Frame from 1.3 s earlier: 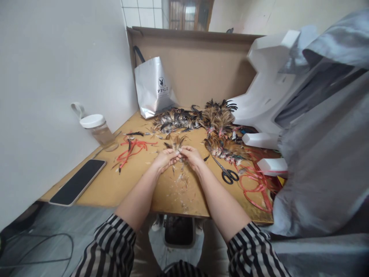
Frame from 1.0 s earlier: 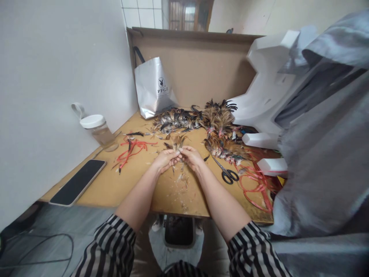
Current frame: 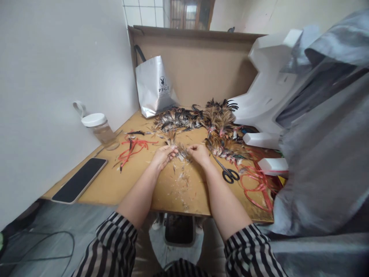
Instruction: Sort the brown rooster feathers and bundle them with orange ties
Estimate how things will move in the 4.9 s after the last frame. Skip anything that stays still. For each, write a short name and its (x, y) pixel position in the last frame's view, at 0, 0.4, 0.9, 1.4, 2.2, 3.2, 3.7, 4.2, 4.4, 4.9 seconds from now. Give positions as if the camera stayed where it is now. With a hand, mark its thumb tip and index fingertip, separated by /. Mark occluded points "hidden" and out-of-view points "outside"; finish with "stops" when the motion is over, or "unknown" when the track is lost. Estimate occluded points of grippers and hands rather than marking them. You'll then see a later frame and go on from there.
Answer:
bunch of brown rooster feathers: (171, 140) (171, 142) (172, 142) (175, 144) (177, 143) (178, 144) (177, 144) (175, 141) (180, 141) (175, 142)
left hand: (176, 147)/(177, 148) (176, 148)/(177, 148) (176, 149)/(177, 149) (179, 151)/(180, 151) (181, 150)/(180, 153) (180, 152)/(180, 153) (181, 153)/(181, 154) (179, 150)/(179, 153) (180, 151)/(179, 155) (180, 150)/(181, 151)
right hand: (188, 150)/(187, 151) (184, 156)/(183, 156) (187, 149)/(188, 150) (183, 149)/(184, 150) (181, 151)/(182, 151) (181, 149)/(185, 151) (180, 149)/(183, 151) (178, 149)/(180, 150) (178, 150)/(180, 151) (180, 148)/(183, 150)

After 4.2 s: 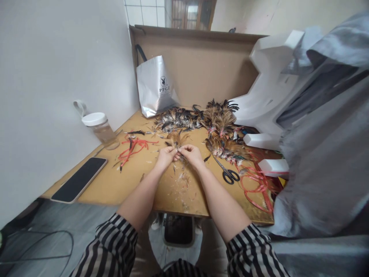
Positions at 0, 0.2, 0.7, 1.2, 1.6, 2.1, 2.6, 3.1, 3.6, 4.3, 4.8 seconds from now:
right hand: (179, 150)/(181, 150) (178, 150)/(181, 151) (180, 148)/(184, 151) (180, 149)/(181, 148) (182, 150)/(182, 150) (183, 148)/(185, 150) (181, 149)/(184, 149) (181, 149)/(183, 150) (180, 150)/(185, 155) (181, 148)/(184, 151) (187, 157)/(187, 159)

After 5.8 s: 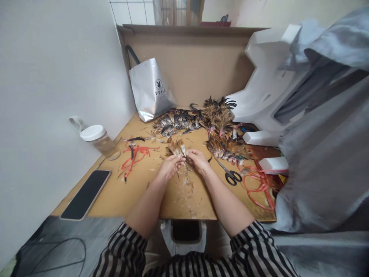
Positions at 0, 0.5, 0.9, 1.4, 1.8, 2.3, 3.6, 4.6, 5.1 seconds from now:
right hand: (186, 153)/(185, 154) (183, 154)/(183, 155) (184, 154)/(185, 155) (187, 162)/(189, 164) (190, 163)/(191, 164) (184, 153)/(185, 155) (190, 162)/(190, 164) (185, 158)/(187, 158) (185, 157)/(188, 158)

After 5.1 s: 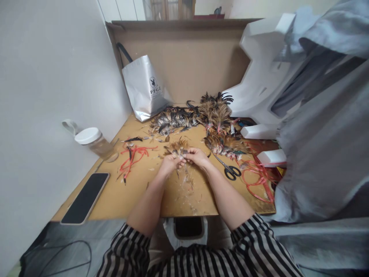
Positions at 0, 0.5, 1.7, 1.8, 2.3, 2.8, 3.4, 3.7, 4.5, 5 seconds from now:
left hand: (184, 158)/(184, 160) (186, 159)/(185, 163) (179, 152)/(180, 154) (179, 153)/(180, 155) (182, 156)/(184, 157) (183, 156)/(184, 159) (184, 156)/(184, 159) (181, 154)/(181, 158) (180, 154)/(181, 155) (182, 155)/(182, 158)
right hand: (183, 155)/(187, 156) (183, 156)/(187, 157) (190, 157)/(190, 159) (189, 156)/(190, 158) (186, 152)/(186, 153) (183, 155)/(183, 154) (184, 152)/(185, 154) (191, 156)/(191, 156) (190, 152)/(190, 153) (183, 155)/(184, 154)

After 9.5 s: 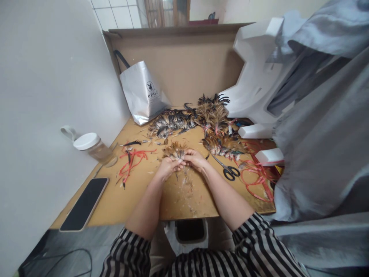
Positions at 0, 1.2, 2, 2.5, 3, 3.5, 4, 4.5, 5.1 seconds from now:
bunch of brown rooster feathers: (175, 152) (176, 153) (177, 151) (166, 146) (170, 147) (171, 149) (175, 148) (170, 146) (169, 146)
left hand: (183, 161)/(184, 162) (182, 164)/(183, 167) (182, 160)/(182, 163) (173, 153)/(174, 153) (175, 155)/(177, 155) (178, 156)/(179, 157) (180, 157)/(179, 159) (177, 155)/(177, 157) (175, 154)/(175, 155)
right hand: (181, 158)/(184, 156) (178, 159)/(180, 159) (183, 154)/(184, 154) (191, 156)/(192, 157) (187, 152)/(186, 154) (180, 156)/(180, 157) (180, 155)/(182, 155) (182, 156)/(183, 157) (188, 156)/(188, 158)

